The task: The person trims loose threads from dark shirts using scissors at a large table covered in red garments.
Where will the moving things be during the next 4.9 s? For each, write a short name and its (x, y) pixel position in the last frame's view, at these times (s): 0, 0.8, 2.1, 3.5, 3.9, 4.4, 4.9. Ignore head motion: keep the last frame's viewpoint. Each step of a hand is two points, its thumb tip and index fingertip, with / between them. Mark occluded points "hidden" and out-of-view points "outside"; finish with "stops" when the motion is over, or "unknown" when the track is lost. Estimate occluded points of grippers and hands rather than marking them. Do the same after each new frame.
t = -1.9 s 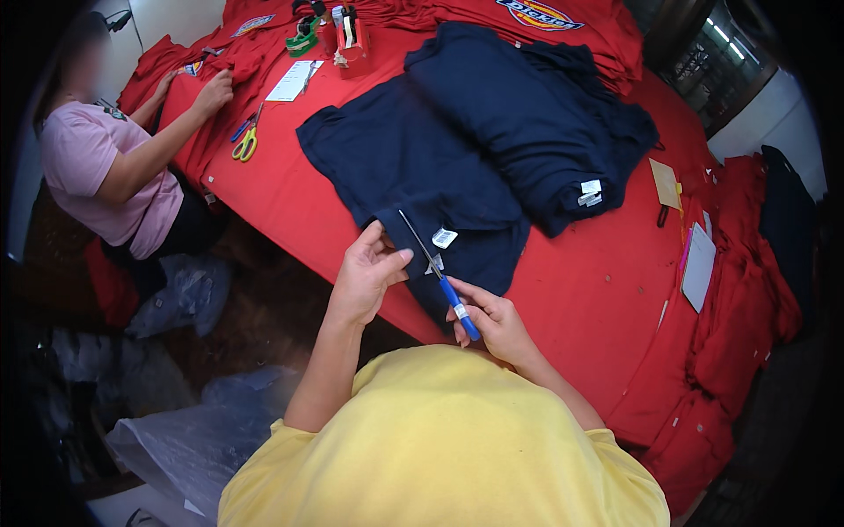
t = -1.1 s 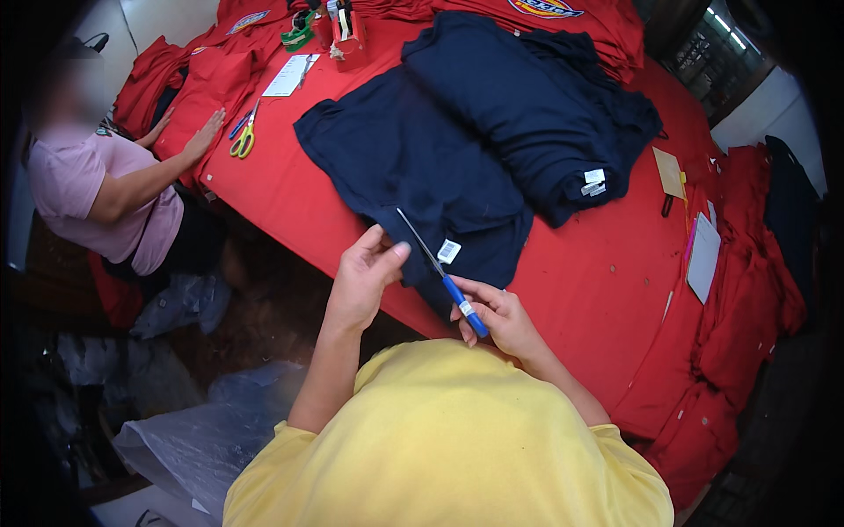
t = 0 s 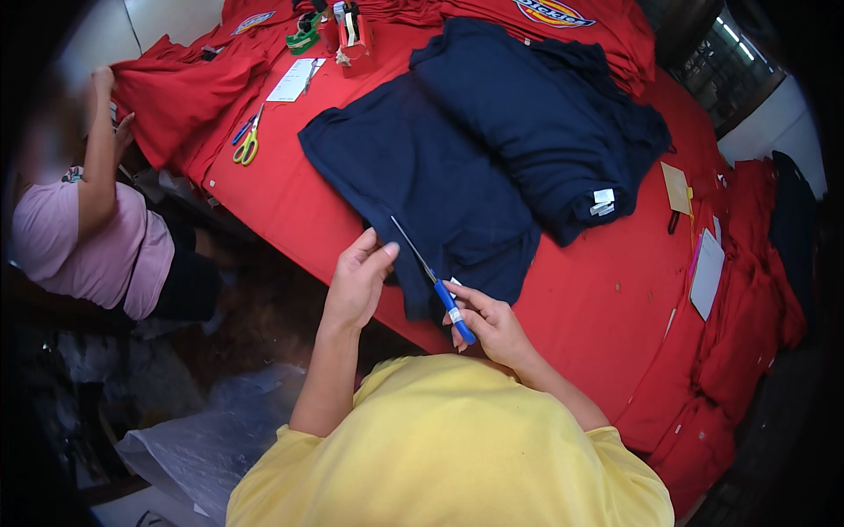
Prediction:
blue-handled scissors: (437, 283) (419, 241) (399, 190) (435, 172) (456, 171) (472, 194) (478, 194)
navy T-shirt: (422, 178) (421, 170) (425, 160) (420, 164) (419, 161) (418, 170) (415, 172)
left hand: (400, 253)/(402, 222) (396, 236)/(400, 206) (373, 185)/(374, 160) (404, 194)/(403, 188) (399, 180)/(404, 179) (359, 165)/(373, 165) (327, 148)/(339, 146)
right hand: (454, 319)/(445, 288) (437, 283)/(430, 251) (418, 231)/(414, 198) (427, 220)/(438, 186) (438, 220)/(453, 185) (462, 245)/(470, 209) (471, 244)/(479, 209)

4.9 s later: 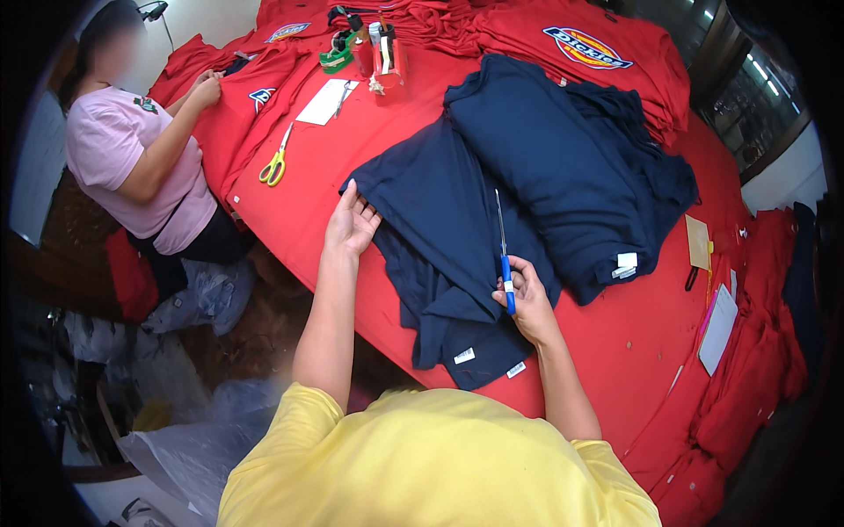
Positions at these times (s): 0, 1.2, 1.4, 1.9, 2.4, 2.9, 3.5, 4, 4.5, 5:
blue-handled scissors: (505, 257) (650, 360) (646, 374) (646, 374) (646, 374) (646, 374) (650, 350) (647, 368) (564, 331) (496, 346)
navy T-shirt: (442, 211) (457, 231) (455, 234) (455, 234) (454, 250) (434, 224) (568, 194) stops
navy T-shirt: (446, 336) (446, 336) (446, 336) (446, 336) (446, 336) (446, 336) (446, 336) (449, 250) (439, 248) (449, 262)
left hand: (356, 181)/(368, 179) (389, 302)/(391, 293) (296, 335)/(294, 327) (454, 382)/(462, 369) (447, 389)/(454, 385) (449, 408)/(453, 406) (380, 254)/(366, 243) (350, 183)/(338, 175) (392, 314)/(379, 325) (453, 357)/(454, 338)
right hand: (492, 296)/(503, 259) (649, 378)/(659, 367) (641, 349)/(645, 344) (526, 248)/(527, 246) (403, 382)/(399, 379) (434, 306)/(438, 299) (640, 365)/(651, 357) (639, 387)/(654, 374) (555, 362)/(559, 330) (491, 382)/(497, 346)

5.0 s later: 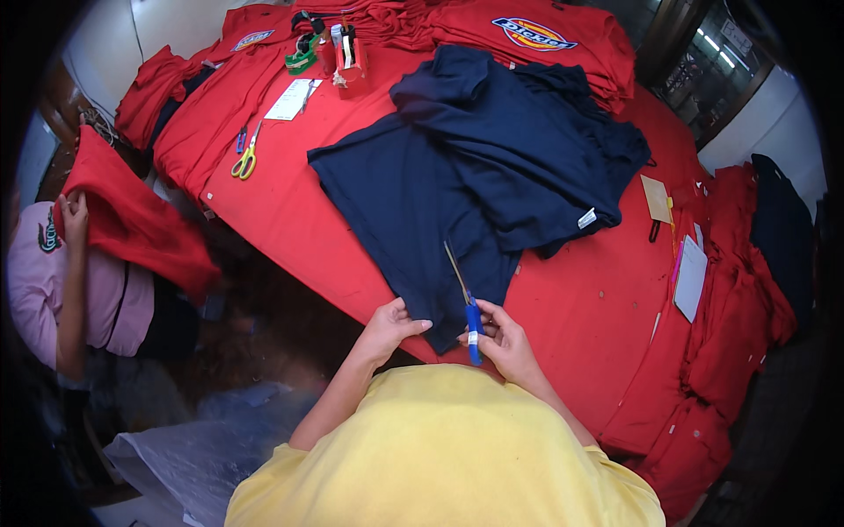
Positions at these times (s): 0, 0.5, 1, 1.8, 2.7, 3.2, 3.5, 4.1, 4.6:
blue-handled scissors: (470, 303) (453, 306) (452, 302) (445, 298) (440, 296) (434, 286) (432, 279) (415, 253) (404, 234)
navy T-shirt: (415, 217) (416, 210) (416, 209) (416, 208) (420, 199) (420, 193) (418, 187) (421, 180) (421, 176)
left hand: (430, 319)/(428, 302) (401, 264)/(408, 249) (410, 268)/(412, 251) (419, 277)/(416, 249) (411, 270)/(412, 242) (407, 259)/(409, 235) (399, 236)/(401, 215) (386, 223)/(390, 202) (381, 214)/(382, 191)
right hand: (470, 337)/(471, 302) (465, 344)/(473, 303) (464, 335)/(471, 293) (456, 336)/(462, 291) (455, 327)/(451, 291) (449, 314)/(443, 282) (448, 308)/(439, 283) (432, 280)/(425, 251) (420, 260)/(414, 232)

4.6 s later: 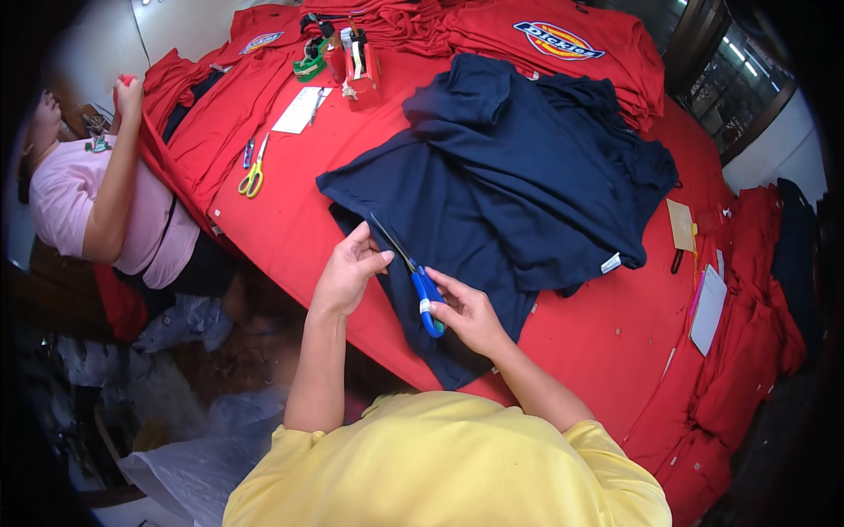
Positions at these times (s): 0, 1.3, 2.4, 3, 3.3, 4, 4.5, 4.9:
blue-handled scissors: (415, 271) (393, 237) (400, 238) (401, 223) (395, 212) (392, 210) (391, 203) (395, 200)
navy T-shirt: (433, 227) (433, 222) (432, 221) (434, 214) (434, 210) stops
left hand: (391, 253)/(392, 226) (370, 221)/(373, 202) (380, 227)/(378, 202) (373, 211)/(373, 189) (372, 210)/(372, 187) (359, 197)/(361, 180) (360, 191)/(362, 175) (361, 188)/(364, 175)
right hand: (432, 301)/(427, 269) (411, 278)/(416, 242) (420, 278)/(420, 251) (417, 261)/(415, 238) (410, 251)/(410, 226) (410, 244)/(408, 221) (409, 240)/(407, 215) (411, 236)/(408, 213)

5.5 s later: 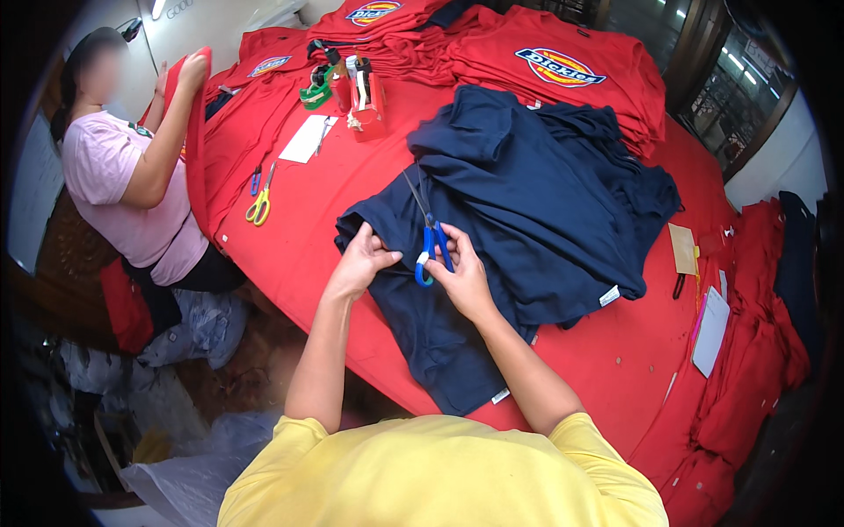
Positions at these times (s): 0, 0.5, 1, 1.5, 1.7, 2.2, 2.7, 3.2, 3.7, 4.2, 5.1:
blue-handled scissors: (430, 228) (424, 238) (438, 248) (627, 310) (661, 354) (634, 420) (634, 420) (634, 420) (645, 396) (625, 410) (496, 420)
navy T-shirt: (429, 244) (427, 240) (426, 242) (446, 266) (436, 276) (435, 281) (510, 187) (532, 216) stops
navy T-shirt: (466, 393) (466, 393) (466, 393) (466, 393) (466, 393) (466, 393) (466, 393) (452, 299) (437, 299) (437, 299) (424, 283)
left hand: (398, 255)/(389, 215) (346, 213)/(356, 210) (325, 193)/(322, 191) (417, 274)/(419, 263) (371, 325)/(373, 320) (336, 384)/(331, 380) (408, 356)/(395, 352) (350, 215)/(338, 204) (393, 318)/(372, 321) (411, 347)/(400, 352) (423, 337)/(433, 318)
right hand: (428, 259)/(441, 227) (434, 271)/(437, 238) (445, 274)/(446, 243) (618, 338)/(631, 311) (660, 372)/(670, 359) (575, 363)/(572, 350) (659, 204)/(666, 191) (637, 347)/(643, 335) (638, 398)/(654, 387) (628, 369)/(638, 351) (497, 419)/(506, 383)

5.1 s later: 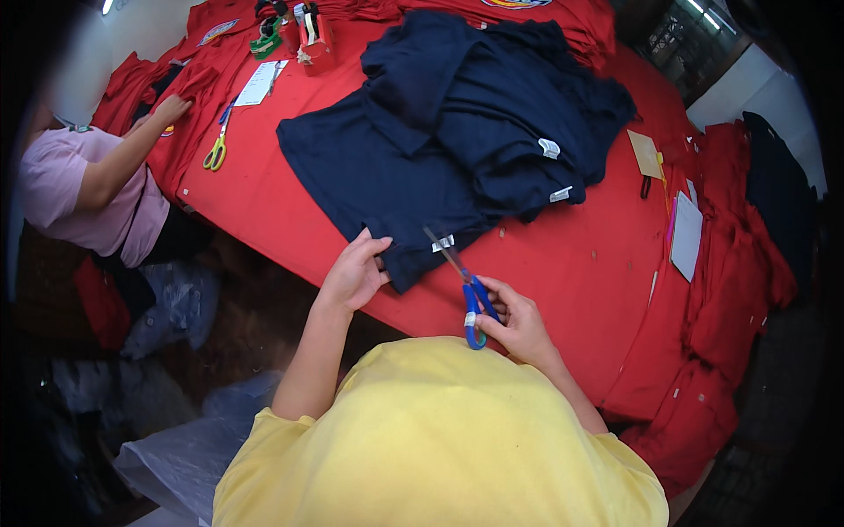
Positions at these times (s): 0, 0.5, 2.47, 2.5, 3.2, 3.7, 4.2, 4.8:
blue-handled scissors: (468, 282) (453, 288) (452, 278) (450, 281) (443, 277) (445, 270) (437, 260) (429, 258)
left hand: (385, 236)/(394, 219) (395, 251)/(399, 232) (417, 262)/(415, 226) (412, 257)/(411, 223) (400, 249)/(407, 230) (408, 251)/(412, 231) (415, 267)/(412, 229) (392, 244)/(394, 222)
right hand: (475, 318)/(479, 279) (468, 330)/(475, 284) (463, 319)/(466, 278) (463, 320)/(466, 279) (458, 321)/(462, 275) (459, 312)/(460, 273) (455, 302)/(454, 262) (446, 307)/(449, 261)

